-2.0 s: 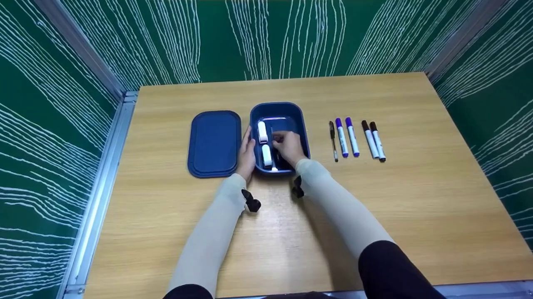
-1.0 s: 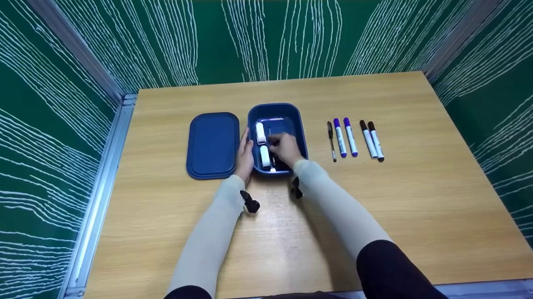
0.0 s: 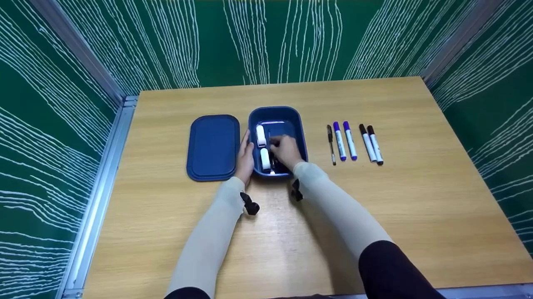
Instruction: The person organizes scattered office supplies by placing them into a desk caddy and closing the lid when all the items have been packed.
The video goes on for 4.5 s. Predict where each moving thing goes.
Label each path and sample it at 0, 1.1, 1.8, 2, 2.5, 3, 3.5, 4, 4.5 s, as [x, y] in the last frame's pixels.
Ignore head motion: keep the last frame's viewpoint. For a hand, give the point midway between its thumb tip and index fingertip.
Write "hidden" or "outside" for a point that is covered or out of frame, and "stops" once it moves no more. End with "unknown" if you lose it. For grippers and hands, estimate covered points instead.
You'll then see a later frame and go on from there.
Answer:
right hand: [280, 140] [339, 122] [340, 135] [340, 137] [339, 140] stops

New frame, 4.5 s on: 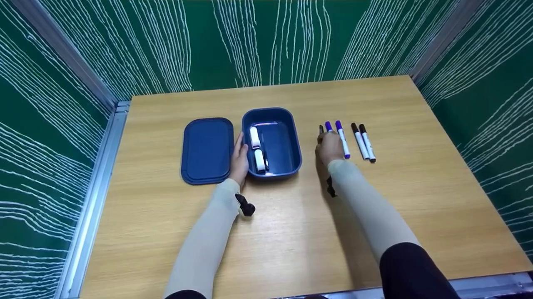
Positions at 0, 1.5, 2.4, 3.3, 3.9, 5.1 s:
black pen with clear tip: [323, 144] [308, 130] [293, 129] [274, 142] [270, 148] [268, 150]
right hand: [330, 142] [317, 125] [300, 124] [283, 135] [280, 141] [275, 144]

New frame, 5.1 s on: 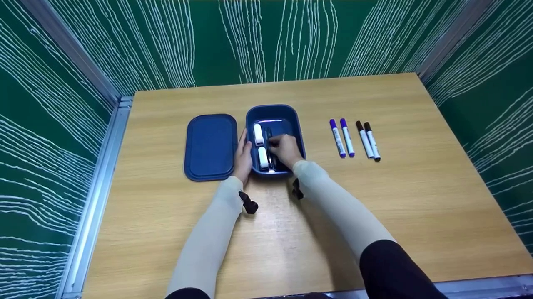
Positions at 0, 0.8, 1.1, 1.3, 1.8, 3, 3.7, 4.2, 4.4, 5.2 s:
right hand: [279, 142] [279, 142] [278, 139] [281, 134] [316, 114] [346, 136] [345, 138] stops

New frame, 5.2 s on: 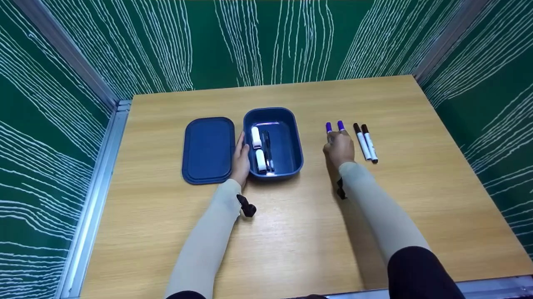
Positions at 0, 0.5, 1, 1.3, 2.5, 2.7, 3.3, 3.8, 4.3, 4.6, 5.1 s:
white marker with purple cap: [331, 141] [327, 140] [322, 137] [317, 133] [303, 129] [299, 129] [285, 132] [279, 139] [276, 142] [275, 144] [273, 147]
right hand: [338, 140] [335, 136] [329, 132] [325, 129] [312, 129] [308, 129] [295, 133] [289, 138] [287, 143] [285, 144] [284, 147]

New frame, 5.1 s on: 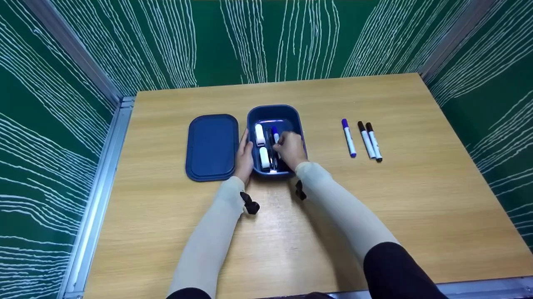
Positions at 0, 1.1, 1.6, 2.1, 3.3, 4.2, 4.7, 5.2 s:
white marker with purple cap: [349, 138] [349, 138] [349, 138] [349, 138] [349, 138] [348, 138] [342, 134] [331, 128]
right hand: [288, 144] [286, 146] [286, 144] [287, 141] [357, 125] [357, 132] [349, 130] [339, 124]

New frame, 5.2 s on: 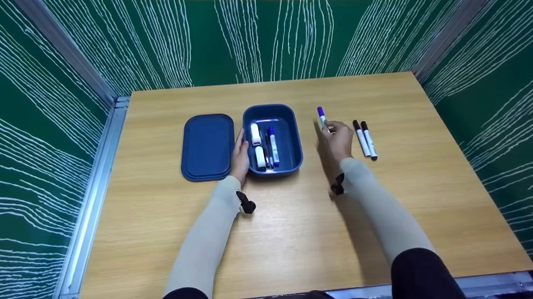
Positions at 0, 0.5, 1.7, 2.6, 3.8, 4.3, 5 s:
white marker with purple cap: [326, 126] [314, 125] [284, 133] [278, 140] [274, 146] stops
right hand: [334, 123] [323, 123] [293, 134] [290, 140] [287, 146] [285, 146] [312, 114]

